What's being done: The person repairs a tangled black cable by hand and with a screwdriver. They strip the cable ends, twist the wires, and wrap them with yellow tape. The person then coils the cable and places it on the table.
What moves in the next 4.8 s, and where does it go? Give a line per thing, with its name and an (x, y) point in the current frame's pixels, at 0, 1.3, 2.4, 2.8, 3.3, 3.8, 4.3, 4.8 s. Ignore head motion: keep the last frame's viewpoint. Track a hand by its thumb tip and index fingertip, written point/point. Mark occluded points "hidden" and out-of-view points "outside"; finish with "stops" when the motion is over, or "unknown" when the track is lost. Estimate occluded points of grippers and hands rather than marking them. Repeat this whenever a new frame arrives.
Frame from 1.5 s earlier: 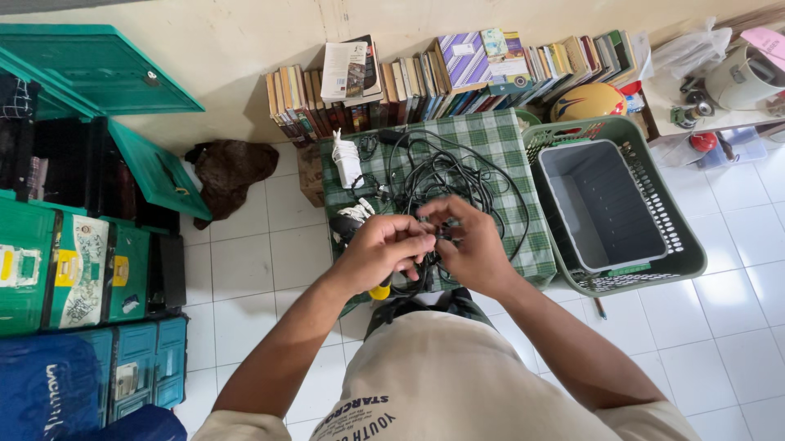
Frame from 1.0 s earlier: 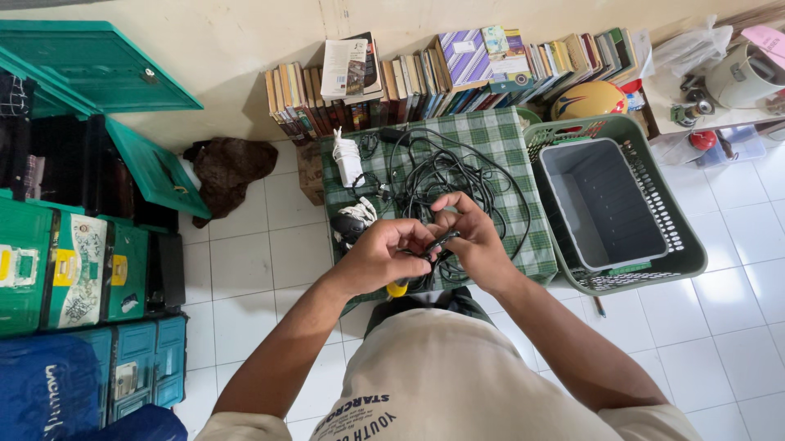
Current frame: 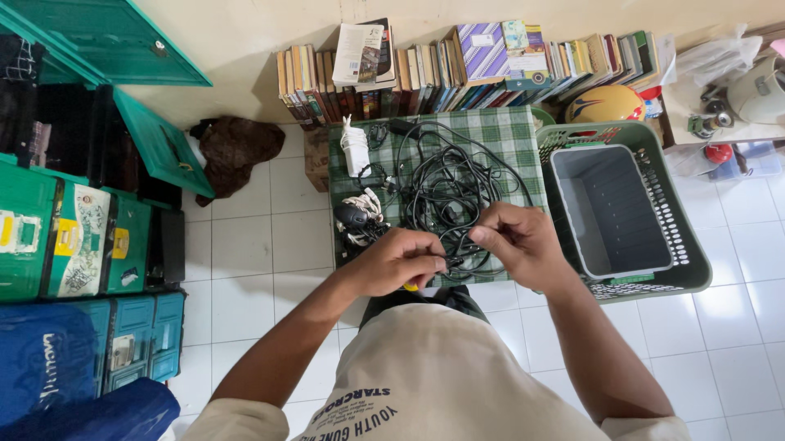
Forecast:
black and yellow soldering iron with black cord: (420, 272) (433, 243) (408, 297) (428, 287) (432, 281) (408, 269) (428, 275) (414, 262)
left hand: (442, 262)/(436, 272) (442, 247)/(451, 237) (431, 270)/(418, 279) (433, 269)/(432, 278) (429, 243)/(435, 248) (414, 245)/(418, 253) (421, 242)/(428, 256) (413, 244)/(422, 242)
right hand: (480, 231)/(489, 242) (456, 241)/(446, 216) (471, 232)/(469, 222) (461, 234)/(468, 227) (449, 217)/(470, 230) (447, 242)/(451, 237) (434, 250)/(444, 239) (441, 257)/(441, 243)

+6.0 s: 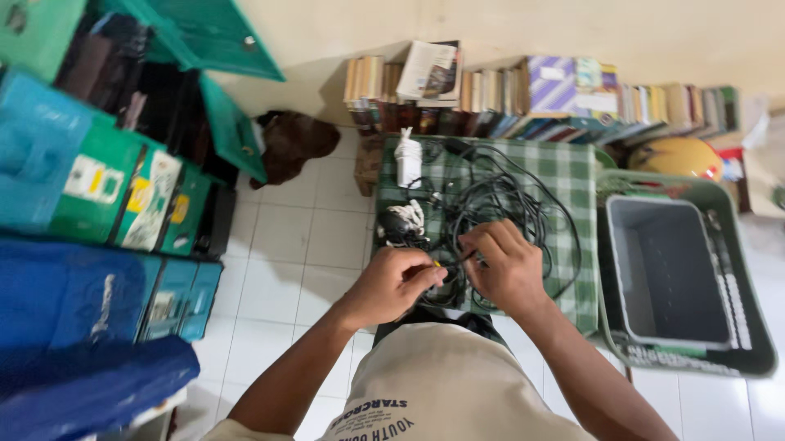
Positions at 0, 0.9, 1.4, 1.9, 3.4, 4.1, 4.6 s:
black and yellow soldering iron with black cord: (435, 272) (496, 315) (516, 317) (529, 318) (542, 315) (559, 320) (516, 302)
left hand: (446, 273)/(432, 286) (507, 299)/(501, 304) (522, 299)/(522, 305) (517, 292)/(526, 303) (550, 324)/(549, 313) (566, 322)/(557, 312) (511, 286)/(507, 292)
right hand: (469, 252)/(466, 240) (494, 246)/(505, 241) (506, 249)/(522, 241) (552, 274)/(549, 263) (532, 296)/(502, 278) (551, 312)/(537, 299) (520, 281)/(525, 273)

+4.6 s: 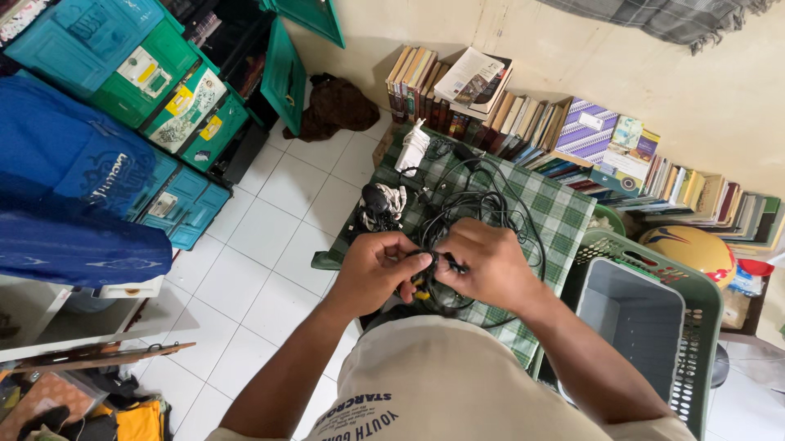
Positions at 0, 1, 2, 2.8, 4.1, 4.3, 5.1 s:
black and yellow soldering iron with black cord: (426, 276) (415, 251) (421, 259) (442, 250) (439, 265) (443, 265) (440, 248)
left hand: (426, 260)/(423, 265) (420, 240)/(418, 239) (426, 247)/(423, 260) (432, 256)/(434, 251) (439, 256)/(444, 254) (441, 255)/(438, 256) (448, 288)/(435, 243)
right hand: (439, 260)/(444, 253) (446, 224)/(441, 215) (449, 243)/(451, 232) (471, 247)/(464, 231) (455, 269)/(444, 262) (457, 260)/(460, 250) (468, 234)/(460, 225)

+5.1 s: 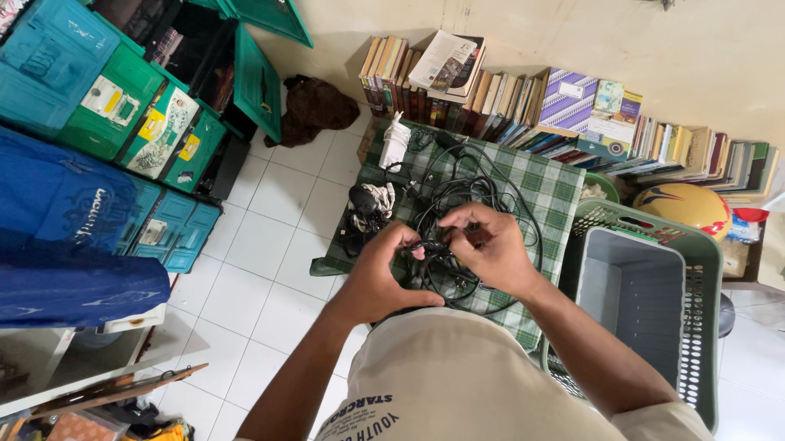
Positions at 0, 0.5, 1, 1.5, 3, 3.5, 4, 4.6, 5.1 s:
black and yellow soldering iron with black cord: (427, 252) (426, 260) (426, 256) (428, 276) (425, 249) (429, 267) (425, 274) (417, 273) (422, 285)
left hand: (440, 293)/(421, 249) (421, 275)/(421, 255) (413, 266)/(411, 252) (425, 285)/(410, 280) (419, 253)/(418, 246) (416, 273)/(417, 261) (416, 269)/(414, 263) (407, 278)/(412, 273) (417, 286)/(423, 281)
right hand: (455, 233)/(445, 226) (451, 259)/(438, 250) (458, 262)/(451, 257) (460, 264)/(450, 263) (447, 259)/(436, 247) (443, 280)/(436, 274) (440, 266)/(438, 254) (445, 263)/(433, 258) (438, 299)/(414, 259)

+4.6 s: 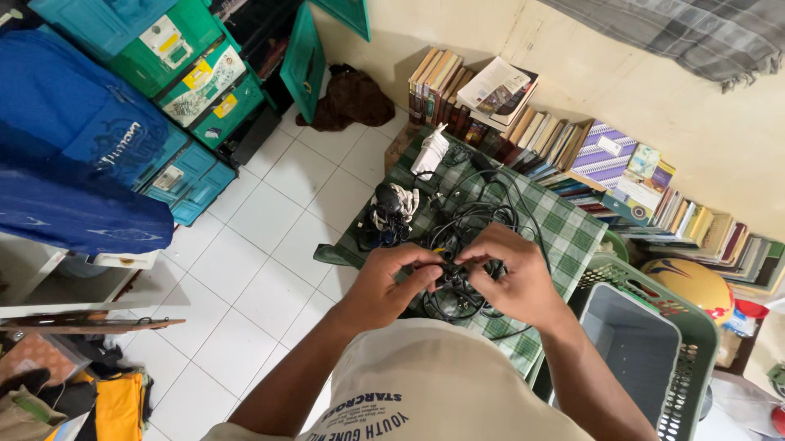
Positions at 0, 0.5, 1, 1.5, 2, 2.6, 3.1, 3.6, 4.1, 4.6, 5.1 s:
black and yellow soldering iron with black cord: (446, 269) (446, 282) (452, 279) (443, 273) (446, 242) (438, 245) (441, 244) (496, 270) (544, 306) (483, 318) (450, 304)
left hand: (438, 271)/(441, 268) (441, 282)/(447, 279) (440, 283)/(432, 276) (435, 289)/(427, 284) (442, 249)/(431, 250) (430, 246)/(432, 245) (439, 254)/(436, 248) (485, 282)/(485, 275) (532, 323)/(534, 315) (487, 316)/(481, 322) (448, 297)/(443, 304)
right hand: (475, 267)/(465, 259) (459, 300)/(447, 255) (458, 282)/(438, 267) (460, 266)/(458, 252) (442, 270)/(456, 265) (454, 276)/(441, 265) (451, 274)/(448, 262) (487, 291)/(498, 283) (526, 327)/(546, 317) (472, 330)/(474, 333) (456, 315)/(452, 330)

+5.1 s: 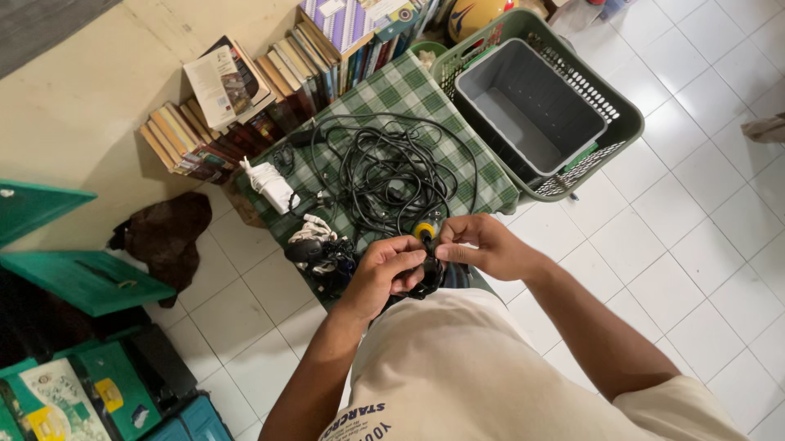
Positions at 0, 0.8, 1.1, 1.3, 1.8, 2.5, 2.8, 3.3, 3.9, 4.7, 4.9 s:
black and yellow soldering iron with black cord: (427, 252) (417, 264) (419, 257) (417, 258) (416, 260) (391, 295) (322, 258) (285, 218) (283, 227) stops
left hand: (420, 254)/(425, 258) (411, 255)/(411, 259) (416, 262)/(416, 263) (413, 265)/(418, 260) (421, 284)/(420, 265) (385, 299)/(384, 296) (324, 258)/(316, 255) (294, 224)/(285, 222) (260, 220)/(266, 223) (328, 272)/(301, 258) (386, 268)/(358, 251)
right hand: (439, 251)/(452, 258) (431, 272)/(429, 260) (434, 281)/(438, 263) (435, 279)/(440, 261) (436, 276)/(433, 259) (418, 301)/(416, 300) (419, 270)/(415, 266) (428, 276)/(425, 271) (433, 271)/(429, 269) (420, 211)/(437, 191) (409, 213)/(410, 211)

